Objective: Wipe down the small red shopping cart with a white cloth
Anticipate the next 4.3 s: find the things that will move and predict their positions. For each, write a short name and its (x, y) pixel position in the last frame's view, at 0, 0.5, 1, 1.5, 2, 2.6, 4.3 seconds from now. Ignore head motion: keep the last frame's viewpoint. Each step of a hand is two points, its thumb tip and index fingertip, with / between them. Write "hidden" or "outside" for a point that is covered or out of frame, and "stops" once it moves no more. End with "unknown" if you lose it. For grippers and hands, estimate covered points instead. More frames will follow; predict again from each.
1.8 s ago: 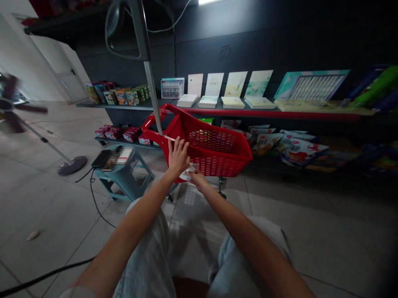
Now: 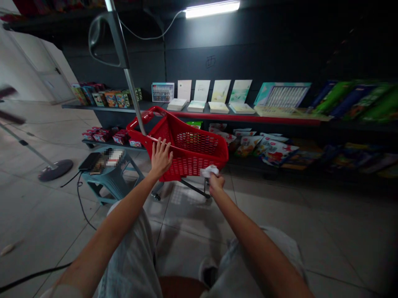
small red shopping cart: (182, 149) (181, 150) (180, 149) (183, 149) (180, 148) (183, 149) (171, 146)
white cloth: (210, 171) (225, 160) (200, 153) (178, 149) (185, 152) (163, 144) (190, 164)
left hand: (171, 153)/(171, 143) (172, 156)/(170, 142) (172, 157)/(169, 144) (170, 158)/(172, 144) (158, 154)/(152, 137) (164, 155)/(156, 139) (174, 153)/(163, 148)
right hand: (213, 171)/(214, 171) (226, 163)/(226, 155) (201, 158)/(195, 150) (181, 153)/(178, 144) (190, 155)/(188, 147) (172, 153)/(165, 142) (199, 167)/(195, 159)

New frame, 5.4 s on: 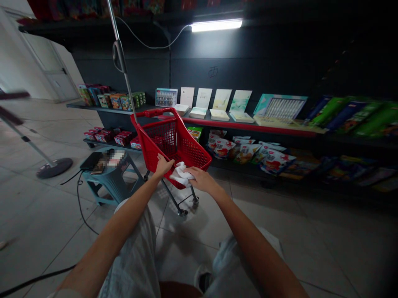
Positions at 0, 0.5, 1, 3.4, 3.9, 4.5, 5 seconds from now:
small red shopping cart: (170, 149) (171, 149) (173, 151) (175, 150) (175, 149) (173, 153) (174, 156)
white cloth: (181, 174) (188, 174) (199, 172) (193, 185) (182, 187) (208, 169) (202, 168)
left hand: (174, 161)/(159, 153) (172, 162)/(158, 155) (175, 169)/(163, 157) (174, 172)/(161, 158) (176, 171)/(163, 158) (174, 174)/(162, 160) unknown
right hand: (190, 179)/(183, 171) (198, 178)/(191, 171) (208, 175)/(200, 169) (186, 185)/(185, 186) (178, 185)/(176, 186) (207, 170)/(210, 164) (204, 171)/(203, 163)

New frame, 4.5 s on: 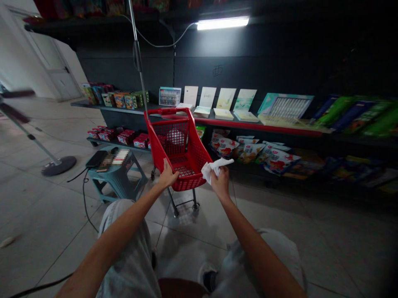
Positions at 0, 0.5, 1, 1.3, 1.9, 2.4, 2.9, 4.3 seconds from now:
small red shopping cart: (177, 151) (179, 155) (184, 159) (188, 163) (191, 166) (189, 170) (190, 173) (193, 173)
white cloth: (213, 168) (207, 167) (206, 165) (208, 163) (207, 165) (205, 169) (206, 173) hidden
right hand: (213, 169)/(215, 163) (208, 170)/(207, 162) (209, 170)/(207, 158) (210, 167)/(209, 157) (212, 171)/(207, 166) (211, 179)/(204, 172) (212, 180)/(204, 173) unknown

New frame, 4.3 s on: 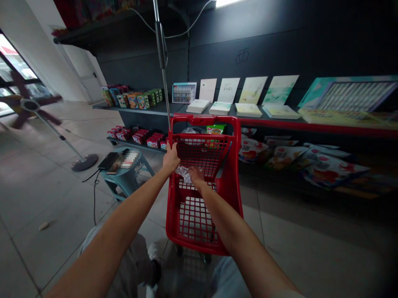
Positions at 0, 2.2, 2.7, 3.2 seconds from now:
white cloth: hidden (211, 151) (208, 166) (195, 128)

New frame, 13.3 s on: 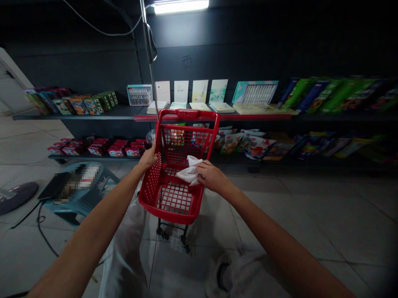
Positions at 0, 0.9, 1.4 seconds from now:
small red shopping cart: (178, 167) (192, 163) (197, 163)
white cloth: (190, 171) (187, 180) (170, 186)
left hand: (156, 155)/(154, 139) (182, 198)/(179, 209) (171, 191)/(170, 200)
right hand: (199, 177)/(192, 175) (193, 176)/(192, 176) (174, 188)/(176, 186)

